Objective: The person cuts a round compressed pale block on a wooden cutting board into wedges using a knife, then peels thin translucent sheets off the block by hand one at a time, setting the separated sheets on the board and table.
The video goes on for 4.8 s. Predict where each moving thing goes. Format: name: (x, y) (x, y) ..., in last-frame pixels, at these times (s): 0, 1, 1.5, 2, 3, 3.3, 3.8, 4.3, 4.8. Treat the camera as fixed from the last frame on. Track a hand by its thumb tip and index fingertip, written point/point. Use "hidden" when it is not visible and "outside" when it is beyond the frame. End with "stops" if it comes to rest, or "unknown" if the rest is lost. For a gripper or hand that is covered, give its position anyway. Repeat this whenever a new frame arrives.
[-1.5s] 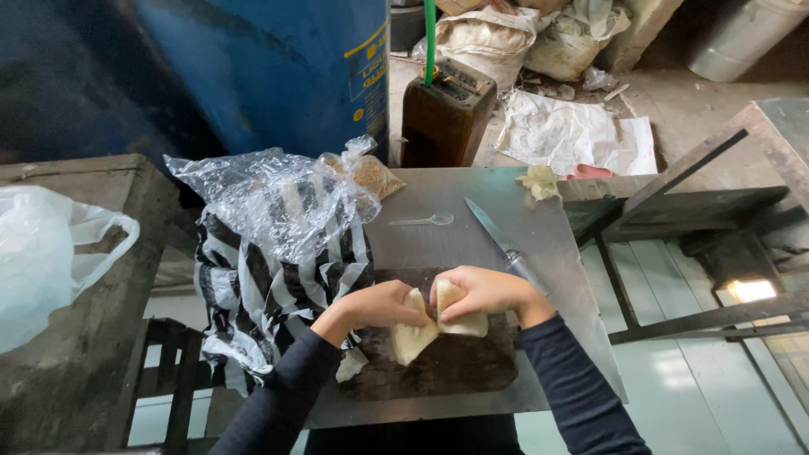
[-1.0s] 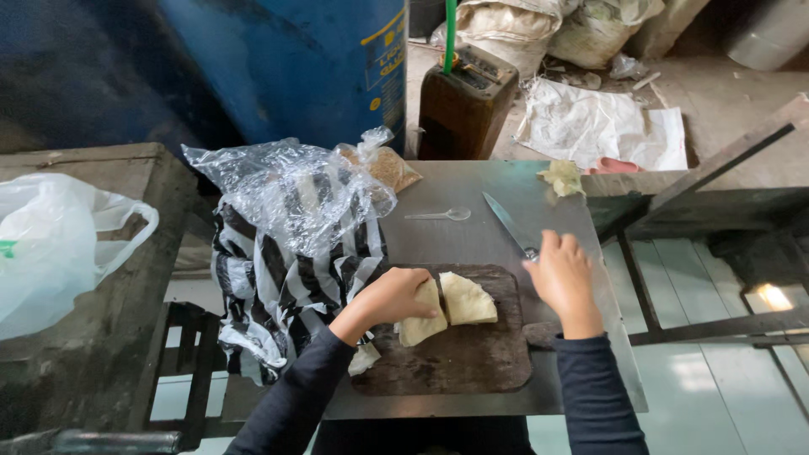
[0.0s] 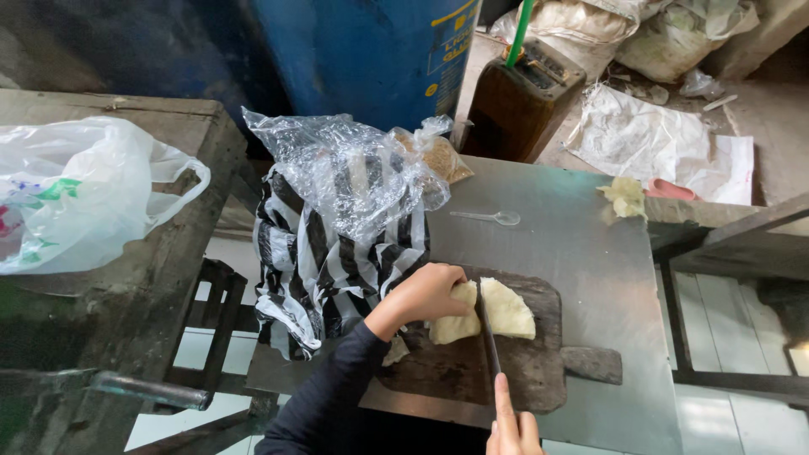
pale wedge of wrapper sheets: (456, 317) (445, 317) (502, 305) (515, 298) (497, 309) (494, 310) (490, 317) (477, 250) (480, 226)
pale wedge of wrapper sheets: (506, 311) (506, 311) (506, 311) (506, 311) (505, 331) (499, 333) (493, 344) hidden hidden
kitchen knife: (490, 348) (619, 331) (581, 257) (578, 266) stops
clear plastic bag: (348, 168) (348, 168) (348, 168) (348, 168) (348, 168) (348, 168) (339, 165) (416, 199) (484, 272)
left hand: (465, 310)/(460, 284) (456, 316)/(457, 288) (525, 347)/(541, 333) (528, 324)/(555, 258) (490, 341)/(472, 291) (485, 346)/(473, 313) (368, 219)/(348, 176) (488, 318)/(501, 284) (531, 439)/(580, 438)
right hand: (503, 426)/(500, 387) (629, 404)/(643, 367) (589, 285)/(608, 253) (544, 291)/(544, 259) (510, 308)/(517, 292) (492, 321)/(509, 297) (479, 330)/(482, 302) (486, 245)/(463, 233) (498, 222)/(475, 203)

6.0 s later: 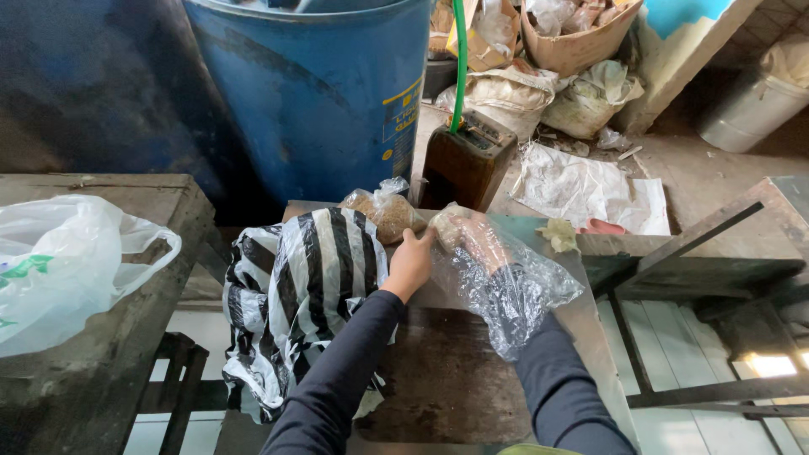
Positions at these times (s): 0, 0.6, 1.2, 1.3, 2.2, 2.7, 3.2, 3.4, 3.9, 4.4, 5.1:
clear plastic bag: (502, 272) (507, 280) (498, 290) stops
black and white striped bag: (303, 297) (303, 297) (303, 297) (303, 297) (281, 322) (269, 340) (294, 316) (283, 319) (273, 328) (268, 345) (279, 306)
round stack of pale wrappers: hidden hidden hidden hidden hidden (259, 296) (538, 340) (541, 351) (508, 364) (505, 375) (503, 391)
left hand: (431, 241)/(445, 208) (444, 252)/(442, 209) (335, 394)/(305, 307) (263, 395)/(243, 332) (245, 316)/(244, 271) (228, 265)/(236, 222) (380, 339)/(383, 302) (327, 362)/(298, 370) (339, 343)/(352, 331) (235, 337)/(132, 329) (248, 322)/(239, 312)
right hand: (436, 203)/(430, 202) (438, 220)/(440, 194) (494, 420)/(462, 404) (397, 439)/(361, 434) (251, 257)/(250, 231) (288, 305)/(258, 273) (585, 364)/(583, 334) (580, 377)/(581, 345) (546, 392)/(551, 358) (543, 400)/(546, 372) (542, 412)/(543, 384)

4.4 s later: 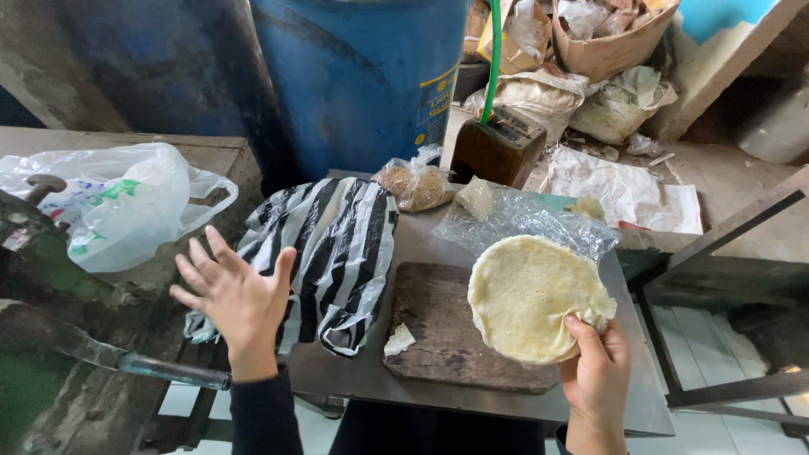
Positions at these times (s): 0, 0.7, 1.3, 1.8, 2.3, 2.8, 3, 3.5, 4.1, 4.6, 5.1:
black and white striped bag: (319, 259) (327, 233) (342, 229) (333, 249) stops
round stack of pale wrappers: (537, 300) (535, 316) (522, 321) (527, 299) (456, 278) (451, 265) (449, 263) (449, 265) (454, 268) stops
left hand: (290, 247)/(207, 228) (298, 246)/(289, 241) (352, 242)/(359, 243) (384, 361)/(388, 317) (394, 275)/(458, 269) (457, 307)/(467, 280) (450, 291)/(460, 273) (455, 297)/(460, 280) (462, 314)/(466, 293) stops
right hand: (574, 320)/(578, 296) (573, 333)/(574, 310) (560, 338)/(560, 311) (542, 339)/(559, 314) (472, 320)/(472, 293) (477, 287)/(474, 281) (473, 276)/(473, 275) (470, 286)/(468, 287) (471, 295)/(472, 295) stops

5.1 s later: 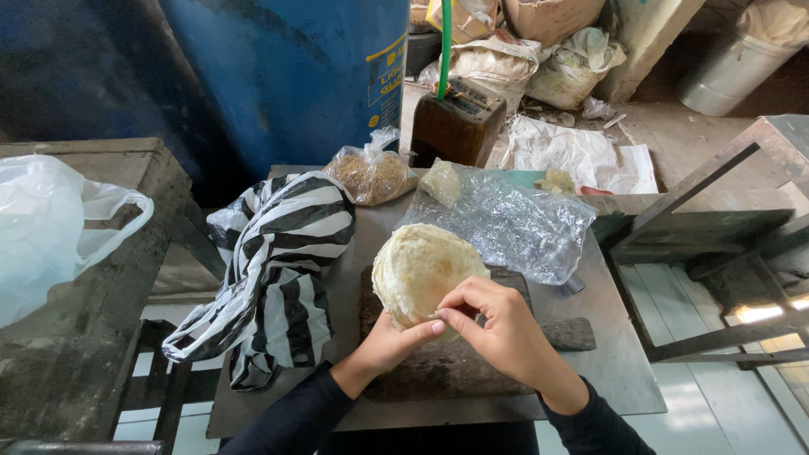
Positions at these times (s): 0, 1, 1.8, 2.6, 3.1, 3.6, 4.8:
round stack of pale wrappers: (427, 277) (433, 280) (431, 282) (431, 302) (436, 350) (417, 369) (435, 379)
left hand: (437, 326)/(441, 300) (433, 327)/(442, 305) (436, 324)/(443, 299) (445, 340)/(444, 311) (436, 380)/(440, 342) (416, 408)/(418, 355) (397, 385)/(418, 352)
right hand: (447, 314)/(447, 311) (446, 323)/(447, 322) (449, 310)/(453, 309) (467, 316)/(466, 310) (463, 320)/(463, 320) (434, 364)/(437, 332) (443, 361)/(462, 332)

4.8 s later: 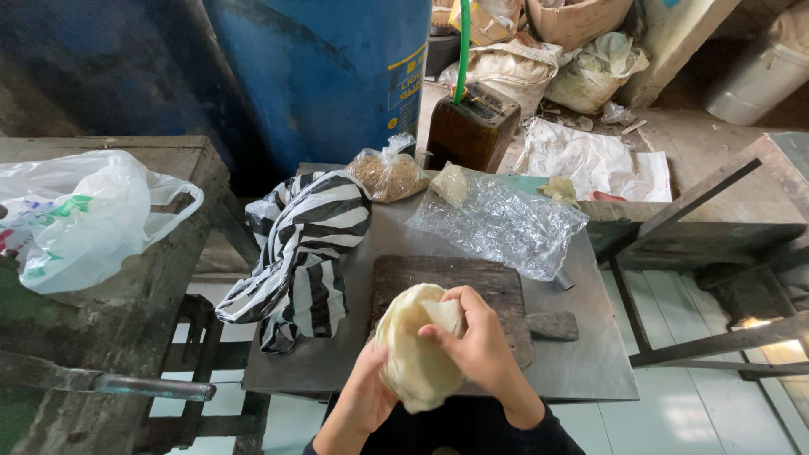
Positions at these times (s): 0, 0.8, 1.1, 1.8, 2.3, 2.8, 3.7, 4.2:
round stack of pale wrappers: (420, 345) (427, 375) (426, 372) (419, 373) (355, 347) (317, 337) (394, 344) (401, 350)
thin translucent round wrapper: hidden hidden (440, 351) (453, 363) (531, 321) (440, 299) (439, 308) (439, 308)
left hand: (389, 347)/(409, 325) (427, 374)/(430, 336) (427, 380)/(430, 342) (410, 361)/(417, 341) (308, 347)/(335, 326) (268, 348)/(296, 321) (373, 376)/(382, 321) (402, 390)/(398, 324)
right hand: (426, 330)/(444, 311) (434, 360)/(421, 344) (439, 339)/(441, 331) (447, 331)/(453, 329) (542, 272)/(536, 276) (432, 337)/(421, 323) (412, 385)/(412, 365) (422, 356)/(424, 354)

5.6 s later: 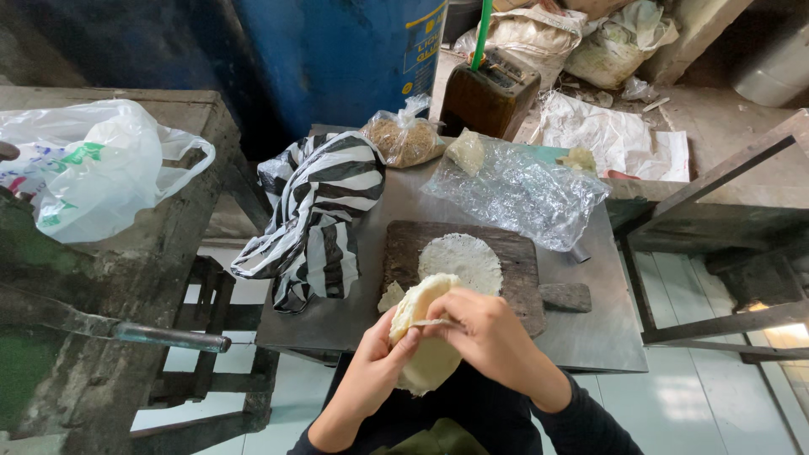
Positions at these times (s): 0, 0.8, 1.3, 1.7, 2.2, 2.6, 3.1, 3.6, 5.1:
round stack of pale wrappers: (426, 334) (412, 333) (333, 305) (338, 302) (359, 294) (371, 295) (417, 295) (430, 304) (431, 319)
thin translucent round wrapper: (432, 324) (461, 321) (526, 210) (460, 252) (460, 255) (468, 253) stops
left hand: (417, 331)/(426, 305) (394, 324)/(402, 305) (290, 306)/(310, 284) (299, 300)/(317, 282) (322, 290)/(339, 274) (337, 287)/(354, 271) (407, 335)/(409, 287) (419, 331)/(426, 303) (421, 324)/(422, 300)
right hand: (430, 332)/(434, 318) (461, 288)/(445, 290) (515, 230)/(510, 222) (462, 289)/(447, 278) (459, 301)/(447, 289) (449, 314)/(447, 283) (435, 340)/(437, 319) (441, 326)/(439, 322) (506, 269)/(494, 274)

